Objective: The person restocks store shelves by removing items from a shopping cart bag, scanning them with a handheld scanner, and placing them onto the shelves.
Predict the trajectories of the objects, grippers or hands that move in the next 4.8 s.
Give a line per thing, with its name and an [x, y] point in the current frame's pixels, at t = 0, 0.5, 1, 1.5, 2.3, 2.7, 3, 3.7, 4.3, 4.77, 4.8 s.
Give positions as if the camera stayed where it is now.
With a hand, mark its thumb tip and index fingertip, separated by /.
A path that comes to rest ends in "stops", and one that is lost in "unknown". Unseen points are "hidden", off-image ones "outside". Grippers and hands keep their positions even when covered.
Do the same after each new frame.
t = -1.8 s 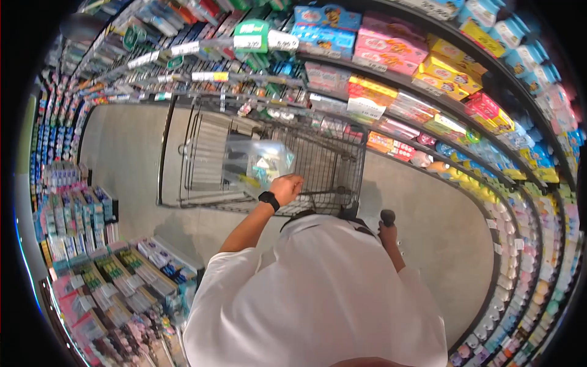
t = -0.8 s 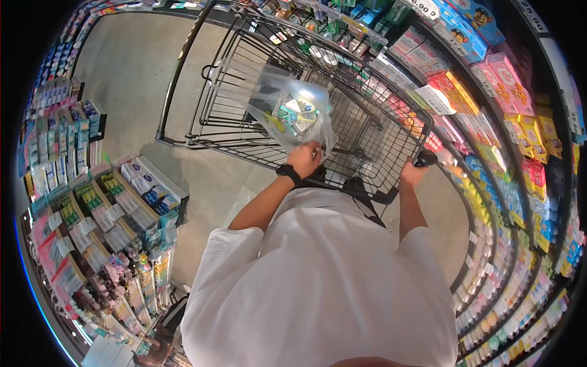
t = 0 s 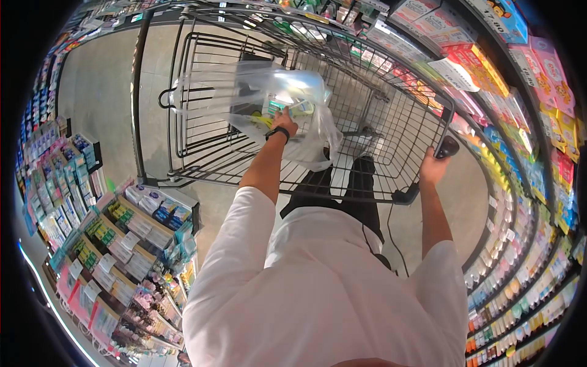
black handheld barcode scanner: [446, 148] [446, 148] [445, 147] [443, 145] [461, 179] [484, 224] [478, 227] [481, 225] [473, 228] [455, 235] [454, 235]
yellow-green bottle with blue pump: hidden hidden hidden [301, 142] [426, 233] [454, 235] [455, 236] [459, 235] [452, 234] [445, 221] [445, 220]
left hand: [294, 125]/[285, 106] [299, 122]/[290, 115] [300, 122]/[296, 114] [293, 146]/[289, 138] [425, 216]/[434, 204] [470, 227]/[474, 215] [471, 228]/[475, 217] [468, 238]/[484, 211] [458, 223]/[472, 190] [452, 210]/[462, 179] [452, 210]/[461, 178]
right hand: [430, 147]/[442, 152] [430, 146]/[440, 154] [429, 146]/[440, 153] [428, 145]/[438, 151] [447, 189]/[446, 185] [460, 237]/[469, 220] [450, 242]/[464, 225] [450, 243]/[463, 222] [458, 239]/[459, 229] [443, 248]/[450, 234] [443, 249]/[449, 234]

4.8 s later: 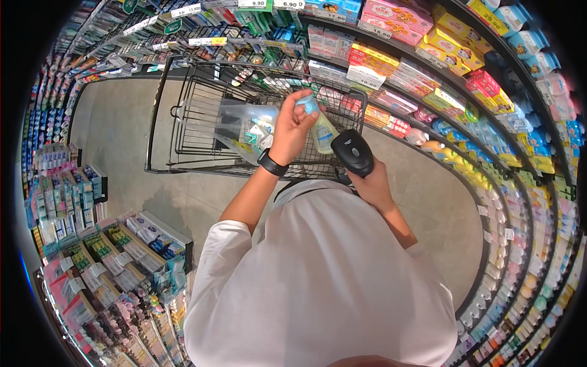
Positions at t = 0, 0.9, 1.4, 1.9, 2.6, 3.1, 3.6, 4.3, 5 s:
black handheld barcode scanner: [353, 153] [366, 145] [373, 138] [372, 134] [375, 133] [364, 140] [351, 153] [357, 156] [368, 157]
yellow-green bottle with blue pump: [321, 128] [322, 129] [336, 136] [338, 136] [340, 140] [314, 121] [304, 99] [308, 15] outside
left hand: [316, 114]/[311, 92] [315, 112]/[311, 92] [327, 120]/[322, 102] [327, 119]/[320, 103] [335, 138]/[336, 119] [308, 115]/[306, 101] [295, 93]/[294, 78] [307, 10]/[298, 2] unknown
right hand: [348, 168]/[350, 155] [352, 159]/[352, 151] [356, 149]/[357, 140] [355, 147]/[357, 138] [360, 145]/[360, 137] [353, 151]/[352, 150] [349, 167]/[352, 157] [354, 171]/[356, 160] [364, 168]/[363, 164]

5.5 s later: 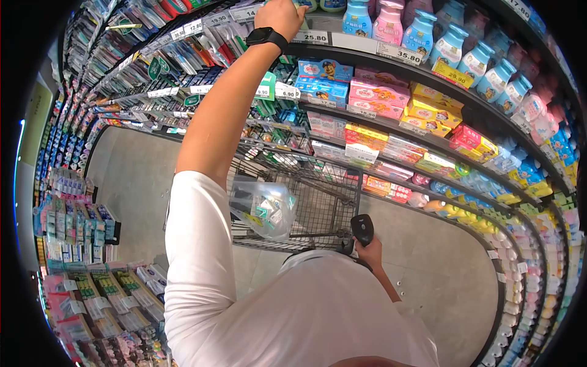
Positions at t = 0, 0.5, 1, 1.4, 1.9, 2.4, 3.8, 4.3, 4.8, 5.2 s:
black handheld barcode scanner: [362, 229] [361, 230] [352, 232] [343, 233] [353, 224] [369, 193] [375, 200] stops
left hand: [303, 7]/outside [298, 28]/outside [275, 215]/[273, 212] [259, 239]/[256, 236] [268, 219]/[266, 212] [274, 221]/[273, 217] [282, 207]/[278, 205] [286, 202]/[281, 202] stops
right hand: [358, 239]/[358, 235] [356, 240]/[357, 235] [348, 243]/[351, 238] [338, 244]/[341, 240] [345, 235]/[349, 234] [352, 198]/[368, 197] [361, 203]/[374, 207] stops

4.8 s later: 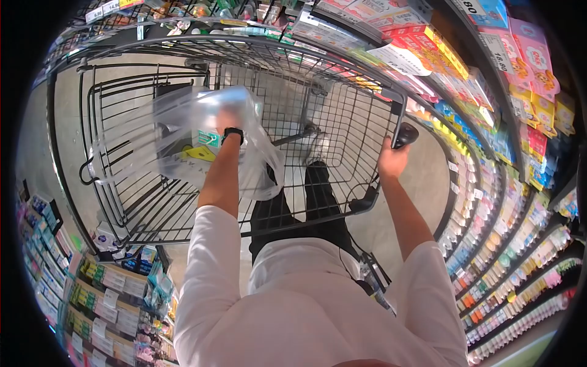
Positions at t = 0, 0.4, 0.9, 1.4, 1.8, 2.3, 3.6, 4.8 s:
black handheld barcode scanner: [405, 136] [403, 135] [401, 131] [399, 129] [397, 133] [397, 155] [413, 273] [431, 239]
yellow-green bottle with blue pump: hidden hidden [221, 142] [220, 205] [241, 249] [374, 309] [416, 336] [411, 341]
left hand: [240, 107]/[231, 106] [240, 112]/[229, 112] [231, 137]/[224, 135] [208, 178]/[207, 182] [221, 225]/[218, 221] [340, 261]/[339, 237] [380, 265]/[392, 240] [399, 258]/[385, 252]
right hand: [386, 138]/[399, 144] [386, 137]/[399, 142] [384, 133]/[396, 137] [382, 133]/[394, 136] [380, 136]/[393, 140] [379, 161]/[392, 157] [406, 287]/[414, 271] [417, 255]/[422, 242]

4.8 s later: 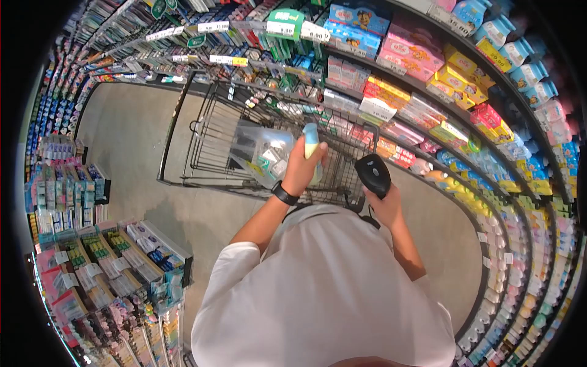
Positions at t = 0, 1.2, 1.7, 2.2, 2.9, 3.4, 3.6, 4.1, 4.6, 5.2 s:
black handheld barcode scanner: [373, 175] [395, 233] [394, 235] [391, 236] [389, 233] [391, 226] [391, 226] [390, 227] [392, 217] [394, 205]
yellow-green bottle with blue pump: [312, 150] outside outside outside outside stops
left hand: [325, 146]/[320, 148] outside outside outside outside [459, 196]/[480, 200] [487, 261]/[505, 280] [469, 297]/[493, 306] [463, 306]/[486, 309] [341, 185]/[347, 178]
right hand: [366, 190]/[369, 181] [387, 234]/[387, 238] [386, 236]/[386, 240] [383, 236]/[383, 242] [382, 235]/[382, 240] [383, 228]/[384, 232] [385, 223]/[386, 227] [381, 228]/[383, 232] [381, 228]/[382, 234] [385, 209]/[387, 213]

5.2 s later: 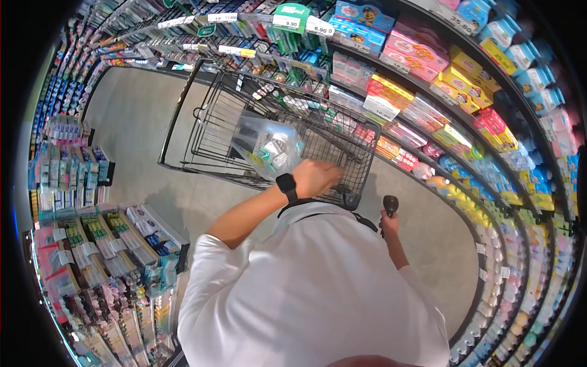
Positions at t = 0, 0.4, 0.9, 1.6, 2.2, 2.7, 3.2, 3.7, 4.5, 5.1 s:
black handheld barcode scanner: [391, 206] [384, 173] [383, 170] [382, 169] [381, 169] [373, 167] [384, 180] [378, 162] [334, 163] [326, 166]
small white plastic box: hidden hidden hidden hidden hidden [260, 160] [285, 155] [309, 131] [291, 132] [308, 135]
clear plastic bag of products: [270, 147] [270, 147] [258, 138] [263, 141] stops
left hand: [335, 179]/[341, 172] [290, 188]/[287, 187] [276, 158]/[275, 157] [277, 160]/[268, 155] [273, 155]/[271, 154] [265, 162]/[261, 155] [288, 160]/[285, 147] [312, 147]/[290, 113] [287, 136]/[291, 122] [304, 140]/[304, 126]
right hand: [382, 209]/[383, 213] [369, 175]/[378, 177] [367, 168]/[382, 174] [367, 171]/[379, 176] [366, 171]/[378, 177] [359, 167]/[370, 173] [377, 184]/[378, 187] [369, 168]/[369, 172] [329, 180]/[331, 168] [326, 184]/[326, 165]

